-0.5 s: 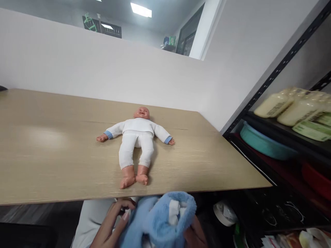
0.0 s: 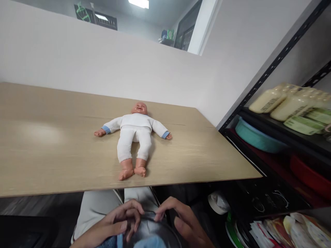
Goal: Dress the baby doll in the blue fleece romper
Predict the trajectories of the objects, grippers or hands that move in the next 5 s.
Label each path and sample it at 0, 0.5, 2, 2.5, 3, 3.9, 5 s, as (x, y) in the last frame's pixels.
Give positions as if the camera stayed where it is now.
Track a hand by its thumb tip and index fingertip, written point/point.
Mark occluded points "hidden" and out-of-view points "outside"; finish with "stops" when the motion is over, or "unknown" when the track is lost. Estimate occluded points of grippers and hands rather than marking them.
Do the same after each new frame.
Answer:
blue fleece romper: (142, 241) outside (128, 218) (127, 215) (124, 213) (123, 204) (128, 184)
left hand: (127, 229)/(144, 217) outside/(116, 246) (113, 205)/(121, 203) (112, 219)/(124, 188) (110, 218)/(133, 178) (115, 213)/(127, 186) (114, 165)/(119, 157)
right hand: (165, 218)/(152, 217) outside/(162, 246) outside/(125, 200) (129, 205)/(122, 201) (126, 237)/(115, 199) (125, 216)/(121, 185) (134, 171)/(128, 159)

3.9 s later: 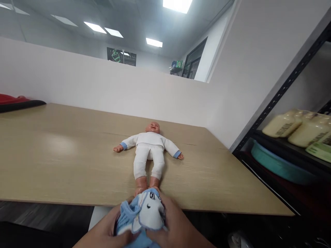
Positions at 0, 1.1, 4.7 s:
blue fleece romper: (142, 222) (144, 203) (148, 173)
left hand: (137, 229)/(144, 204) (132, 181)/(135, 174) (153, 164)/(155, 157)
right hand: (144, 235)/(140, 201) (149, 189)/(143, 176) (157, 170)/(157, 173)

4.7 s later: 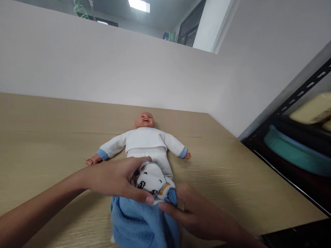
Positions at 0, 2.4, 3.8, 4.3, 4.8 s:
blue fleece romper: (145, 215) (163, 233) (161, 204) (164, 189) (159, 182)
left hand: (154, 202)/(155, 174) (175, 243)/(176, 215) (173, 200)/(171, 170) (167, 179)/(168, 166) (162, 166)/(157, 165)
right hand: (161, 207)/(160, 205) (180, 235)/(184, 206) (194, 184)/(184, 174) (183, 162)/(176, 156) (164, 151)/(163, 151)

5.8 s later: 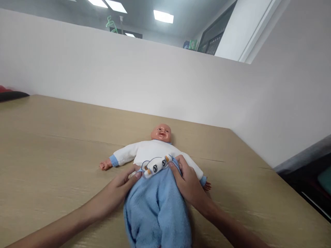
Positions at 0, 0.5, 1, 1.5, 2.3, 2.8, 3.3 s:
baby doll in white outfit: (157, 160) (157, 166) (159, 166) (160, 171) (158, 165) (157, 167) (161, 168)
blue fleece romper: (157, 203) (155, 210) (157, 209) (156, 201) (152, 190) (151, 193) (158, 193)
left hand: (147, 173)/(151, 170) (132, 213)/(130, 201) (142, 183)/(146, 181) (135, 162)/(138, 159) (144, 152)/(141, 158) (131, 174)/(138, 167) (144, 172)/(148, 160)
right hand: (171, 164)/(172, 169) (177, 190)/(173, 180) (180, 190)/(170, 183) (185, 178)/(180, 176) (173, 156)/(175, 158) (182, 187)/(178, 182) (184, 177)/(177, 170)

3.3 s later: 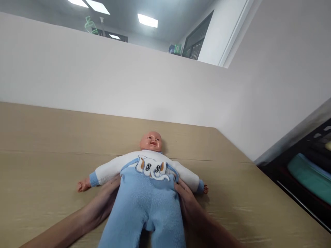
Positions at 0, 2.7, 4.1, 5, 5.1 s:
baby doll in white outfit: (150, 176) (149, 186) (147, 181) stops
blue fleece romper: (147, 203) (157, 213) (148, 208) (143, 202) (143, 203)
left hand: (131, 182)/(136, 169) (126, 205)/(132, 198) (116, 183)/(120, 184) (111, 179)/(114, 179) (111, 181)/(113, 181)
right hand: (173, 182)/(167, 175) (173, 191)/(168, 183) (176, 183)/(175, 185) (104, 170)/(95, 167) (101, 164)/(93, 158)

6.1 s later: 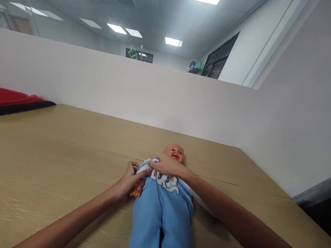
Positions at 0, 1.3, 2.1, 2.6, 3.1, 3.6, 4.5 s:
baby doll in white outfit: (167, 185) (162, 184) (164, 186) (164, 186) (164, 186) (164, 192) (162, 187)
blue fleece romper: (163, 207) (157, 211) (159, 214) (159, 214) (159, 214) (159, 214) (149, 193)
left hand: (150, 167)/(141, 169) (127, 178)/(125, 172) (156, 163)/(157, 165) (160, 164)/(159, 168) (161, 162)/(159, 169) (174, 166)/(173, 165) (193, 214)/(199, 222)
right hand: (146, 163)/(150, 168) (161, 164)/(164, 168) (194, 207)/(191, 207) (195, 209)/(193, 209) (196, 207)/(194, 208) (206, 210)/(206, 191) (186, 198)/(187, 193)

